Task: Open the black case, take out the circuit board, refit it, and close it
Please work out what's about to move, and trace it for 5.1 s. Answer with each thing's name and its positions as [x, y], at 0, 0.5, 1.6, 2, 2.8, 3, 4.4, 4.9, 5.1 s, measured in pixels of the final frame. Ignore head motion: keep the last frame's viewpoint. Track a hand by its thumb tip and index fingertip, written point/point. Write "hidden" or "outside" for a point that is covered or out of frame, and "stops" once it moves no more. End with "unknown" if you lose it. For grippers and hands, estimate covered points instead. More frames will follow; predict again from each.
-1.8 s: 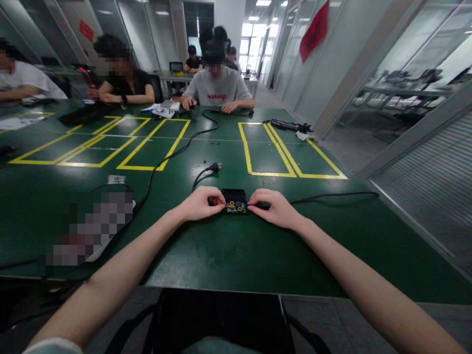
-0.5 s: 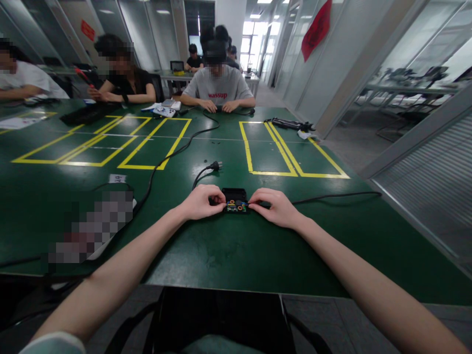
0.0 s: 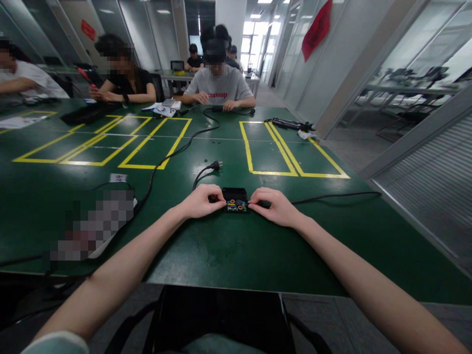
black case lid: [235, 194] [237, 194] [238, 199] [236, 204] [237, 204] [237, 204] [243, 202] [247, 203] [247, 203]
black case base: [237, 212] [237, 213] [237, 213] [237, 211] [239, 212] [239, 212] [243, 209] [248, 211] [248, 211]
left hand: [225, 203]/[220, 207] [226, 196]/[226, 191] [224, 203]/[224, 197] [226, 202]/[224, 200] [233, 215]/[232, 204] [234, 213]/[230, 205] [240, 215]/[233, 203] [235, 209]/[248, 196] [235, 211]/[244, 199]
right hand: [248, 205]/[252, 211] [248, 197]/[246, 192] [252, 201]/[248, 199] [249, 210]/[247, 205] [248, 206]/[253, 208] [246, 208]/[250, 207] [245, 212]/[242, 205] [248, 196]/[259, 212] [249, 198]/[251, 205]

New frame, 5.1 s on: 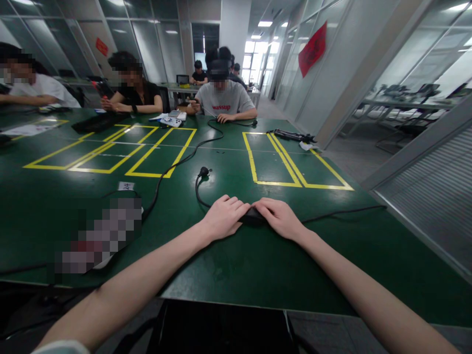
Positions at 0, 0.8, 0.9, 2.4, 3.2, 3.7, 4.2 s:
black case lid: [252, 212] [322, 156] [328, 155] [322, 173] [295, 183] [272, 192] [248, 198]
black case base: [253, 220] [315, 162] [320, 160] [312, 183] [286, 192] [262, 201] [251, 226]
circuit board with power cord: hidden hidden hidden [317, 181] [290, 189] [269, 196] [255, 211]
left hand: [240, 221]/[249, 208] [247, 225]/[250, 219] [248, 225]/[250, 221] [245, 226]/[247, 225] [245, 226]/[247, 225] [248, 222]/[250, 218] [246, 225]/[251, 206]
right hand: [255, 207]/[256, 215] [320, 158]/[330, 170] [323, 159]/[333, 168] [308, 184]/[314, 178] unknown

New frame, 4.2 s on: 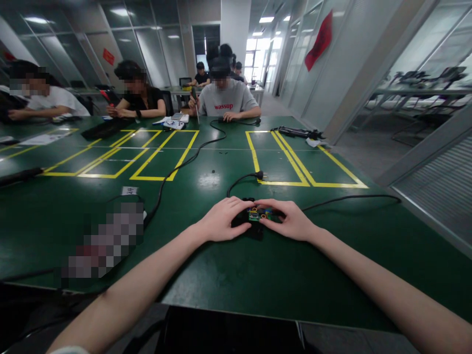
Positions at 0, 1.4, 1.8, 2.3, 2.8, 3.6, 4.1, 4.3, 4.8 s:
black case base: [254, 231] [254, 235] [254, 235] [254, 235] [254, 235] [254, 231] [251, 228] [249, 220] [248, 222]
circuit board with power cord: [260, 213] [254, 220] [253, 219] [251, 216] [248, 210] [251, 223] [249, 221] [248, 214] [248, 215]
left hand: [250, 228]/[256, 208] [245, 220]/[244, 219] [244, 218]/[242, 216] [242, 215]/[238, 215] [239, 209]/[237, 210] [240, 222]/[239, 224] [239, 219]/[238, 222] [237, 212]/[237, 214] [236, 212]/[236, 215]
right hand: [261, 219]/[252, 206] [257, 227]/[245, 211] [258, 228]/[245, 209] [257, 223]/[249, 212] [252, 215]/[248, 203] [265, 224]/[259, 225] [263, 222]/[256, 221] [262, 214]/[258, 212] [261, 222]/[262, 219]

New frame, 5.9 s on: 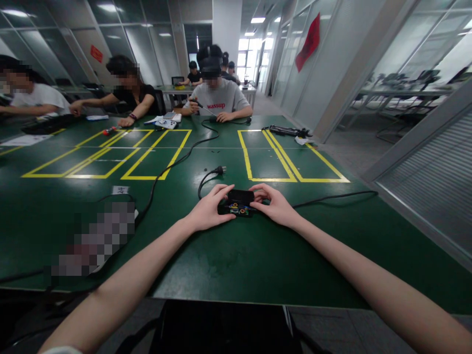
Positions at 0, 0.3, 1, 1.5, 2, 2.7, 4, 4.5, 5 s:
black case lid: [240, 197] [241, 196] [242, 205] [242, 206] [243, 208] [243, 208] [250, 208] [250, 201] [334, 154]
black case base: [239, 216] [239, 216] [242, 212] [241, 213] [241, 214] [242, 214] [250, 216] [249, 208] [328, 159]
left hand: [232, 217]/[236, 186] [232, 217]/[237, 191] [234, 214]/[232, 204] [236, 216]/[240, 204] [240, 216]/[243, 205] [237, 212]/[241, 201] [240, 215]/[248, 201] [242, 216]/[247, 195] [239, 217]/[241, 213]
right hand: [250, 204]/[248, 193] [250, 203]/[251, 197] [248, 217]/[245, 205] [244, 215]/[245, 210] [242, 216]/[244, 212] [244, 217]/[243, 211] [251, 200]/[253, 204] [251, 207]/[260, 205] [329, 157]/[337, 167]

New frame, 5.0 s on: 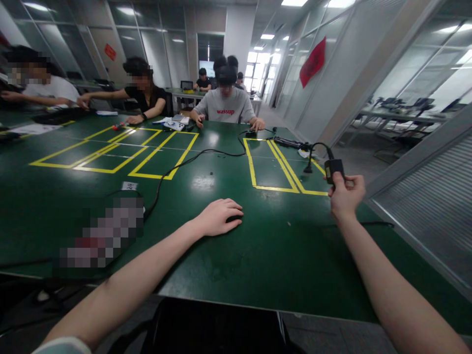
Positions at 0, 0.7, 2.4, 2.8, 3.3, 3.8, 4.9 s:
black case lid: [336, 169] [312, 186] hidden [277, 191] [242, 215] [239, 207] [245, 203]
black case base: [330, 173] [308, 189] hidden [269, 198] [244, 236] [246, 231] [246, 223]
circuit board with power cord: hidden hidden hidden [277, 195] [242, 223] [240, 219] [241, 218]
left hand: [241, 222]/[243, 218] [239, 222]/[242, 219] [238, 221]/[242, 218] [239, 217]/[244, 212] [236, 230]/[241, 217] [236, 237]/[243, 211] [231, 213]/[232, 215]
right hand: [331, 171]/[338, 182] [307, 190]/[315, 189] unknown

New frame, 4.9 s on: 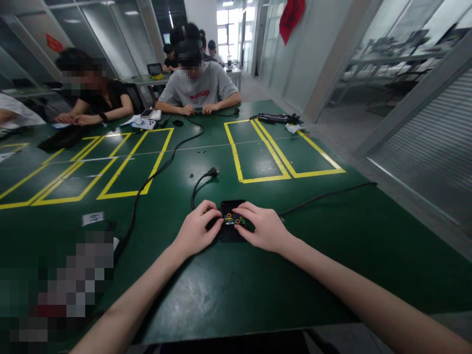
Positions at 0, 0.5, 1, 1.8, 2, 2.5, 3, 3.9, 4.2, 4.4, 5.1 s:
black case lid: [232, 205] [232, 205] [232, 205] [232, 205] [232, 205] [232, 205] [239, 212] [237, 216] [237, 220] [237, 224] [239, 227]
circuit board with power cord: [234, 219] [234, 217] [238, 227] [236, 229] [236, 229] [238, 227] [237, 229] [237, 229] [237, 230] hidden hidden
left hand: [221, 218]/[223, 219] [223, 215]/[225, 219] [222, 223]/[225, 224] [219, 229]/[223, 230] [218, 229]/[221, 234] [226, 224]/[225, 209] [229, 239]/[230, 217] [229, 238]/[233, 208] [230, 237]/[231, 217] [231, 235]/[232, 224] [235, 237]/[237, 222]
right hand: [237, 225]/[231, 215] [241, 223]/[232, 207] [261, 224]/[257, 226] [253, 228]/[249, 229] [252, 227]/[253, 233] [247, 218]/[239, 206] [251, 216]/[244, 210] [249, 219]/[242, 212] [248, 226]/[242, 218] [249, 231]/[243, 222] [247, 233]/[244, 227]

